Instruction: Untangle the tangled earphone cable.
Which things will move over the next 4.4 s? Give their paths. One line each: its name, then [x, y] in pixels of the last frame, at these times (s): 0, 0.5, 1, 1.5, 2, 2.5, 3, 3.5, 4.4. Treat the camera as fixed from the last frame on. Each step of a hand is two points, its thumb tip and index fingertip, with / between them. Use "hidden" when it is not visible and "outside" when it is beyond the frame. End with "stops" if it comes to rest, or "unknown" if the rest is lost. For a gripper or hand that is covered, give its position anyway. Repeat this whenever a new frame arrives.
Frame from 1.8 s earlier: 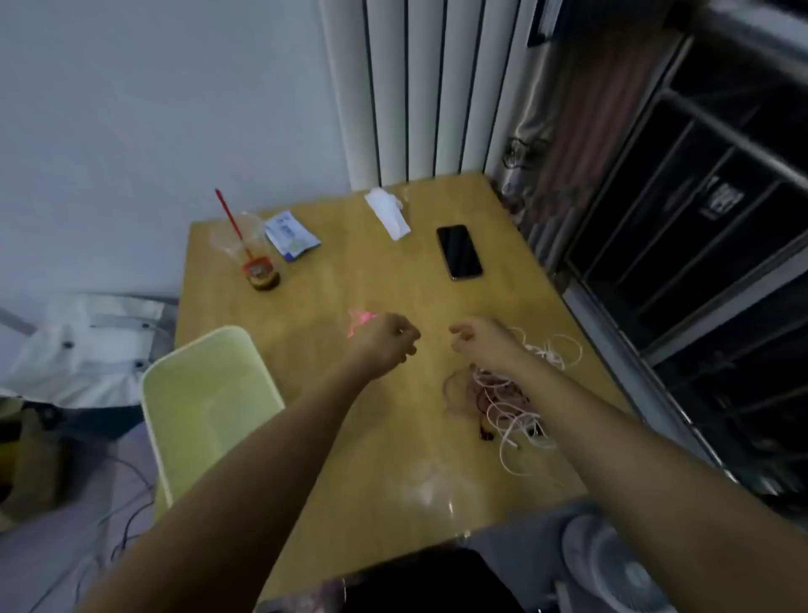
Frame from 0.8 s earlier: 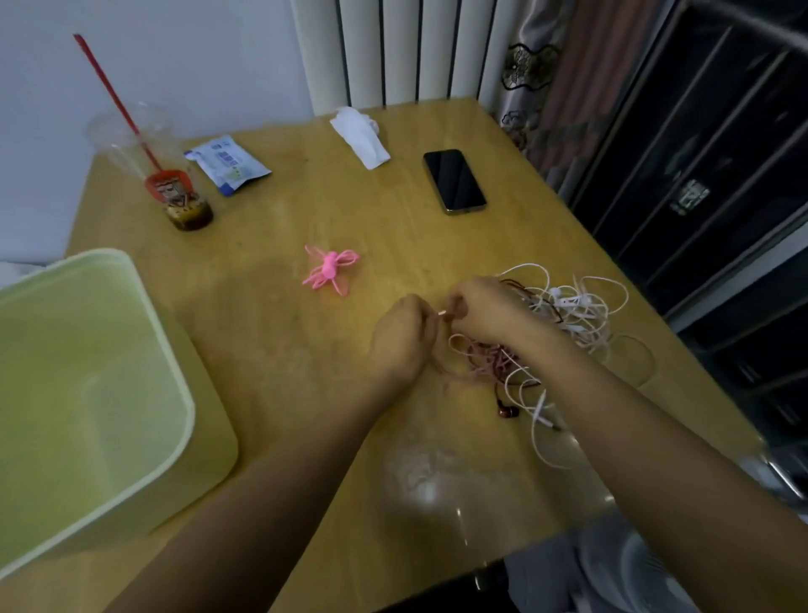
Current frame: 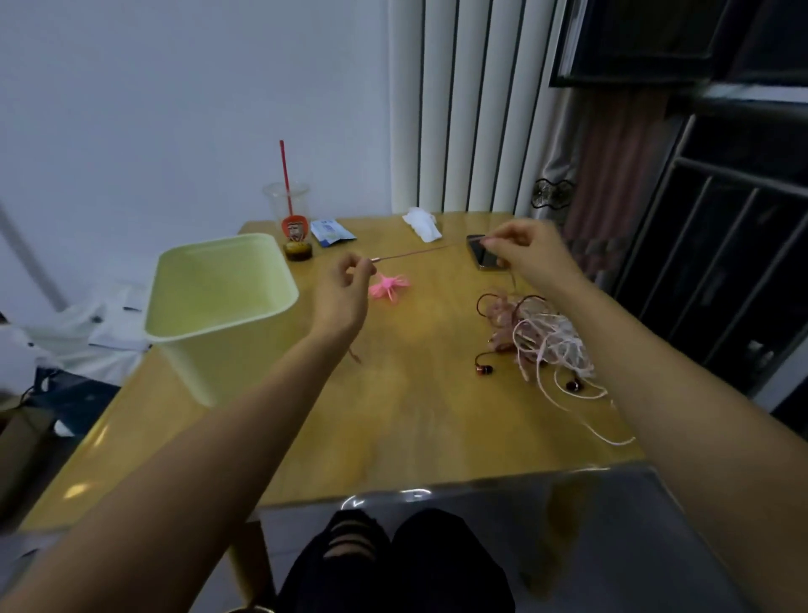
tangled bundle of earphone cables: [537, 339] [526, 343] [530, 351] [519, 341] [529, 336] [544, 336] [530, 343] [532, 346] [505, 357]
left hand: [364, 255]/[373, 268] [442, 296]/[440, 273] [380, 253]/[387, 267] [441, 305]/[445, 300] [414, 254]/[418, 264] [364, 263]/[374, 269] [357, 292]/[358, 299] [431, 292]/[433, 305] [451, 309]/[454, 296]
right hand: [484, 242]/[482, 242] [433, 299]/[433, 307] [466, 305]/[468, 312] [446, 304]/[448, 297] [482, 312]/[493, 291] [531, 296]/[523, 286] [463, 294]/[458, 309] [460, 324]/[457, 315] [456, 311]/[451, 301]

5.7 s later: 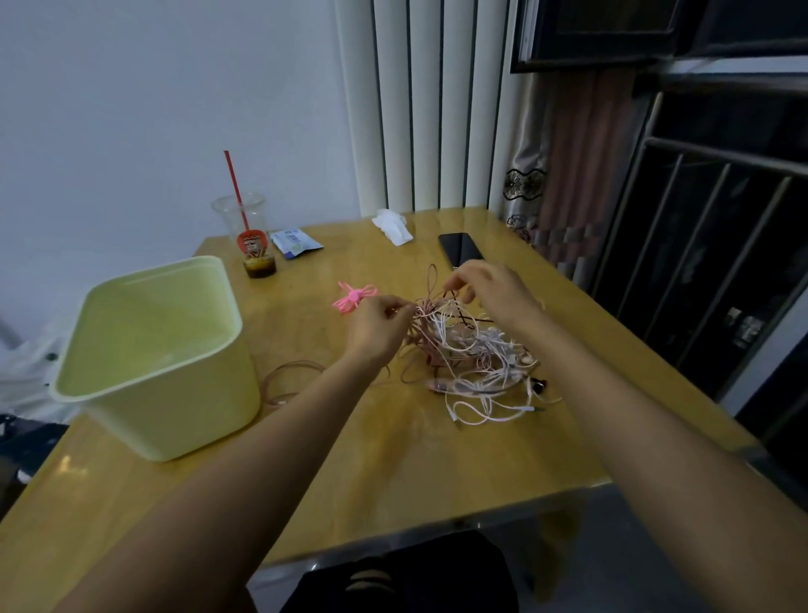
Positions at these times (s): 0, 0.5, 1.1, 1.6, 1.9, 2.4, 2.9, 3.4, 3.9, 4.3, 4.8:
tangled bundle of earphone cables: [472, 356] [473, 351] [477, 380] [512, 379] [517, 368] [503, 370] [504, 346] [492, 363] [485, 373] [486, 361] [486, 370]
left hand: [410, 303]/[415, 308] [405, 284]/[415, 287] [390, 298]/[405, 303] [341, 310]/[353, 312] [331, 300]/[349, 310] [428, 332]/[436, 304] [425, 273]/[421, 278] [415, 325]/[412, 337] [431, 338]/[430, 350] [428, 314]/[426, 323] [432, 308]/[436, 320]
right hand: [456, 269]/[442, 288] [465, 259]/[466, 277] [435, 346]/[439, 324] [475, 342]/[477, 291] [438, 338]/[446, 333] [432, 325]/[433, 329] [457, 285]/[466, 254] [467, 291]/[463, 275] [435, 332]/[426, 316] [478, 287]/[468, 281] [445, 325]/[443, 314]

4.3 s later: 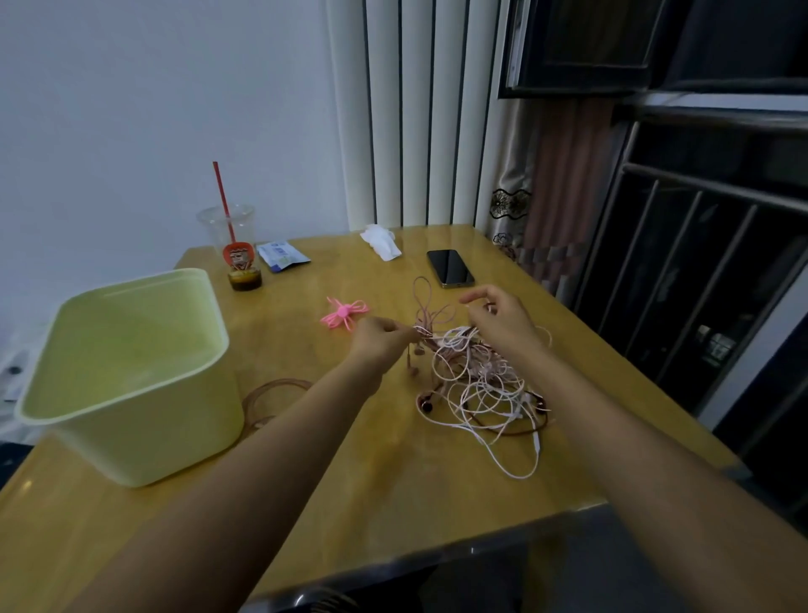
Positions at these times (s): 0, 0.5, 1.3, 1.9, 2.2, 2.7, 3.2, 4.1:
tangled bundle of earphone cables: [477, 379] [477, 389] [475, 382] [483, 391] [481, 396] [479, 388] [477, 384] [485, 388]
left hand: [419, 331]/[417, 341] [424, 326]/[427, 338] [423, 323]/[424, 334] [432, 340]/[426, 345] [422, 320]/[436, 324] [424, 332]/[431, 343] [417, 335]/[421, 340] [414, 329]/[427, 322]
right hand: [469, 305]/[459, 299] [437, 343]/[435, 331] [443, 322]/[438, 326] [448, 344]/[458, 357] [443, 349]/[466, 363] [456, 309]/[449, 293] [460, 319]/[448, 317] [449, 326]/[447, 325]

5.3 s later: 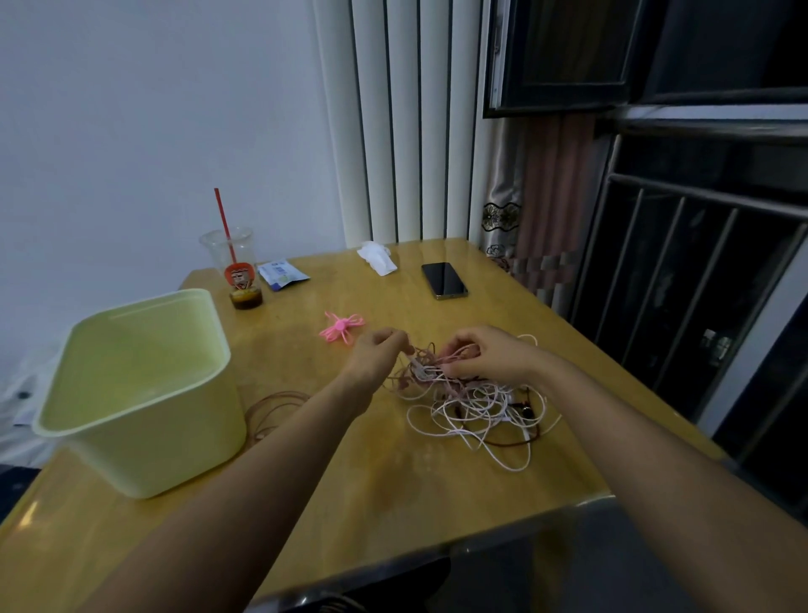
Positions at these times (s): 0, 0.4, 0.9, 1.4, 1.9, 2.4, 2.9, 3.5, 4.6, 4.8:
left hand: [408, 339]/[413, 354] [428, 352]/[429, 353] [413, 321]/[424, 329] [425, 339]/[428, 352] [429, 353]/[428, 350] [428, 351]/[434, 355] [419, 349]/[421, 352] [411, 350]/[419, 353] [420, 352]/[417, 366] [411, 357]/[414, 365]
right hand: [440, 367]/[439, 358] [441, 358]/[433, 354] [442, 326]/[442, 318] [429, 334]/[433, 338] [442, 311]/[441, 339] [460, 300]/[435, 302] [480, 301]/[482, 317] [428, 335]/[427, 335] [422, 342]/[426, 343] [424, 347]/[423, 354]

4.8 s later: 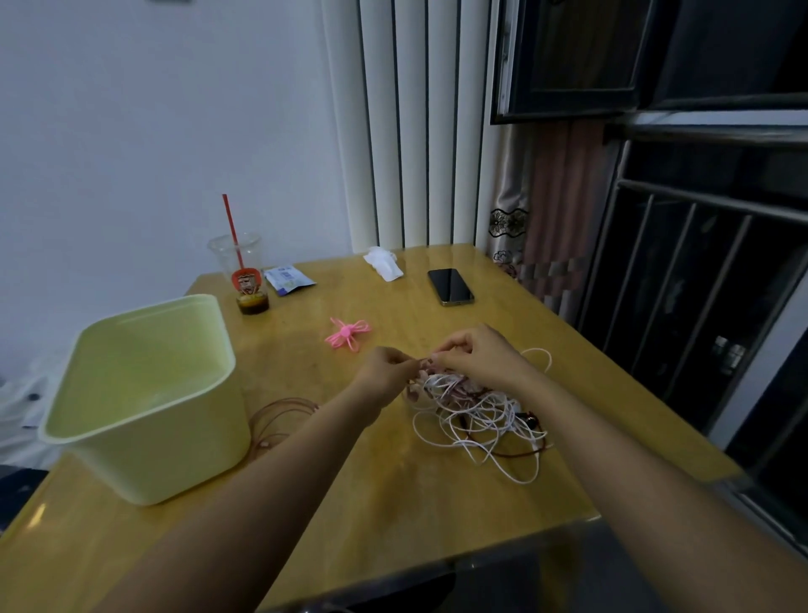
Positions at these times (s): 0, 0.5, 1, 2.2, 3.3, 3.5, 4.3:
left hand: [417, 365]/[420, 373] [417, 364]/[424, 366] [415, 360]/[417, 357] [401, 351]/[406, 346] [408, 361]/[409, 358] [417, 367]/[417, 373] [413, 355]/[417, 367]
right hand: [430, 355]/[428, 362] [436, 351]/[433, 350] [426, 360]/[430, 362] [408, 367]/[407, 357] [421, 361]/[426, 359] [459, 321]/[456, 325] [435, 327]/[433, 331]

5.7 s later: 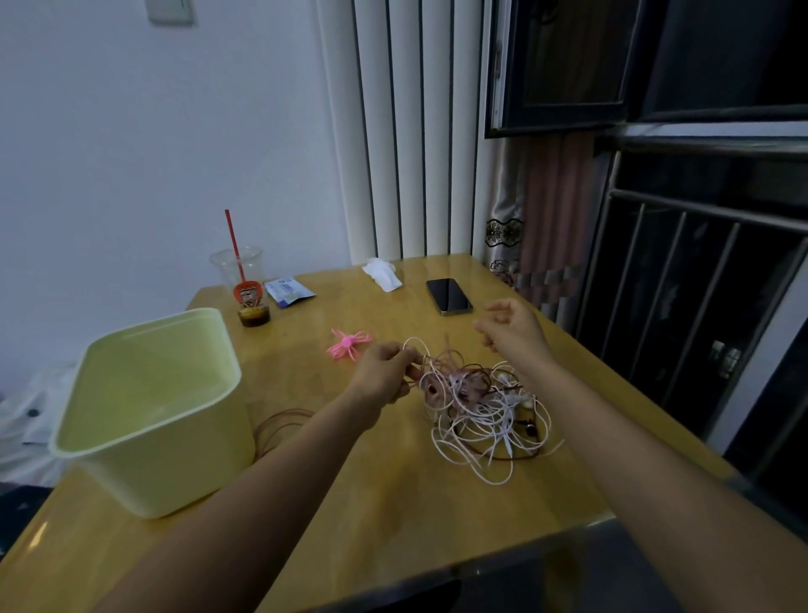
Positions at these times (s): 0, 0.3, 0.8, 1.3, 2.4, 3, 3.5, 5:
tangled bundle of earphone cables: [477, 404] [477, 417] [471, 420] [471, 411] [468, 395] [470, 379] [465, 378] [448, 387]
left hand: [411, 348]/[422, 363] [401, 341]/[419, 364] [389, 332]/[415, 371] [393, 368]/[414, 378] [394, 341]/[405, 350] [368, 349]/[365, 359] [418, 360]/[419, 344] [385, 341]/[389, 349]
right hand: [476, 321]/[481, 309] [418, 354]/[416, 341] [401, 362]/[390, 334] [464, 341]/[467, 340] [428, 341]/[433, 326] [462, 366]/[469, 334] [443, 363]/[453, 333] [422, 367]/[430, 347]

